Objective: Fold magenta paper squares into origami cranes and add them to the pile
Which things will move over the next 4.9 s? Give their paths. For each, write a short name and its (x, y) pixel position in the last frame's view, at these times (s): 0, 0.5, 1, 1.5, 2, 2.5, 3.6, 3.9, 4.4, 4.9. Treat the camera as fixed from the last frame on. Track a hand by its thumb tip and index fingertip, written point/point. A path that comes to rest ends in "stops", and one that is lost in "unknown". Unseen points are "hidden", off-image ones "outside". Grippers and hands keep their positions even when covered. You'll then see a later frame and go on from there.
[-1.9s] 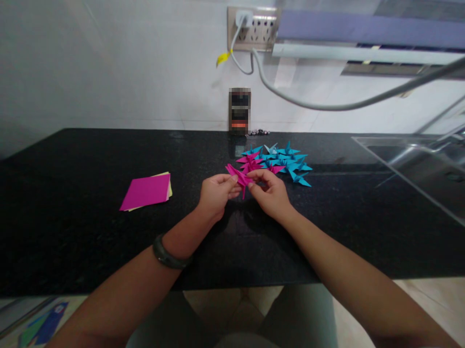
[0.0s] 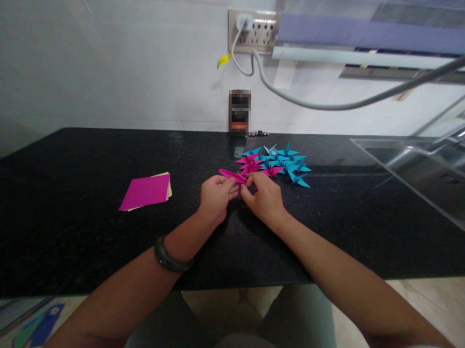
left hand: (236, 178)/(231, 183) (235, 177)/(231, 181) (234, 176)/(231, 177) (234, 176)/(231, 176) (234, 180)/(231, 176) (242, 178)/(243, 183) (242, 178)/(243, 181) (250, 183)/(246, 183) (249, 181)/(242, 185) (245, 181)/(241, 186)

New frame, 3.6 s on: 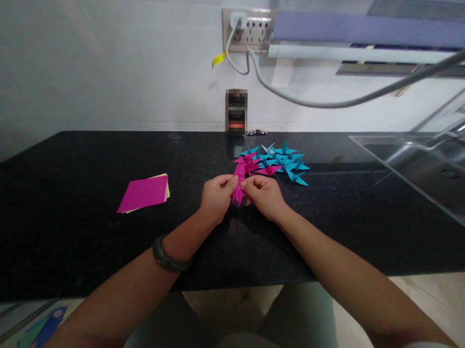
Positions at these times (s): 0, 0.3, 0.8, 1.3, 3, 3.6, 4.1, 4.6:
left hand: (240, 178)/(240, 181) (247, 182)/(244, 183) (246, 180)/(240, 185) (242, 181)/(239, 186) (238, 179)/(239, 185) (245, 187)/(244, 183) stops
right hand: (240, 184)/(243, 191) (245, 180)/(245, 187) (245, 180)/(242, 181) (243, 181)/(240, 183) (265, 221)/(255, 215) (239, 185)/(244, 184) (243, 187)/(245, 185) (243, 190)/(242, 190)

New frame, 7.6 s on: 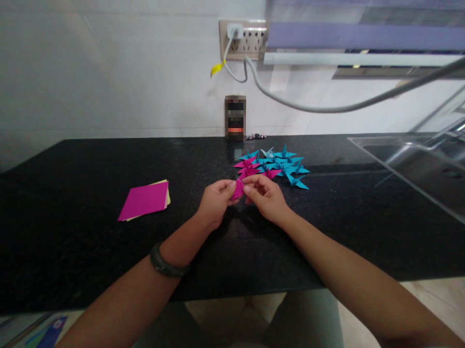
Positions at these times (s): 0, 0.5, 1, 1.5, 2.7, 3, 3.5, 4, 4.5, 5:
left hand: (241, 183)/(238, 187) (241, 184)/(237, 194) (244, 184)/(242, 192) (245, 194)/(246, 188) (239, 193)/(245, 191) (241, 193)/(244, 193) (243, 189)/(237, 180) (247, 192)/(243, 193) (243, 190)/(242, 187) (239, 183)/(237, 186)
right hand: (243, 188)/(243, 183) (242, 194)/(243, 184) (244, 190)/(244, 182) (249, 187)/(246, 188) (247, 190)/(240, 179) (248, 188)/(249, 189) (246, 189)/(245, 181) (244, 191)/(245, 195) (240, 195)/(243, 198) (242, 194)/(242, 199)

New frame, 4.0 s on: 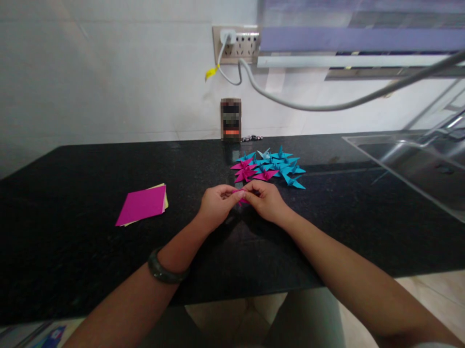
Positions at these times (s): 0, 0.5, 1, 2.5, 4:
magenta origami crane: (242, 196) (240, 192) (237, 192) (236, 200) (239, 185)
left hand: (244, 194)/(240, 194) (240, 191)/(239, 189) (236, 185)/(234, 188) (237, 185)/(234, 187) (243, 193)/(239, 187)

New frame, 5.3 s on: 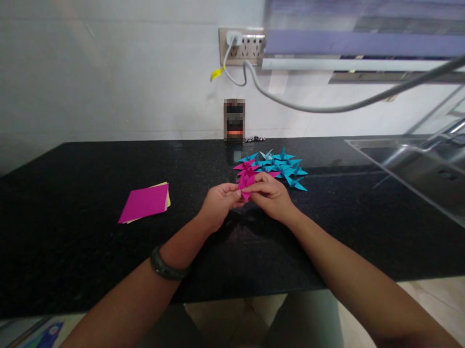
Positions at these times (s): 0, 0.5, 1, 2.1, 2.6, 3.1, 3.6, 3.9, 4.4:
right hand: (249, 192)/(242, 193) (245, 192)/(248, 186) (253, 179)/(250, 179) (253, 181)/(249, 184) (246, 193)/(245, 184) (249, 192)/(245, 196) (246, 195)/(239, 197) (246, 196)/(238, 198) (251, 187)/(248, 188)

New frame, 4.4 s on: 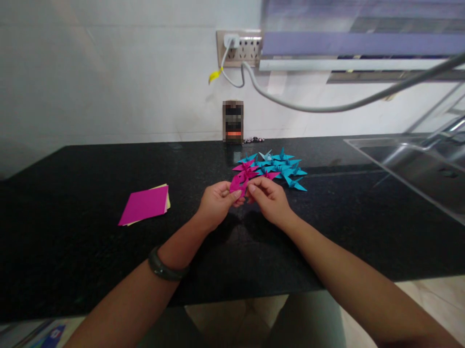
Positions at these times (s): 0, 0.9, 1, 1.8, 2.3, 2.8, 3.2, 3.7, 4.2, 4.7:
left hand: (246, 192)/(241, 192) (245, 193)/(240, 199) (245, 192)/(240, 199) (244, 191)/(239, 200) (243, 190)/(237, 197) (243, 190)/(231, 186) (246, 192)/(243, 189) (245, 192)/(239, 195) (241, 189)/(236, 198) (247, 196)/(241, 199)

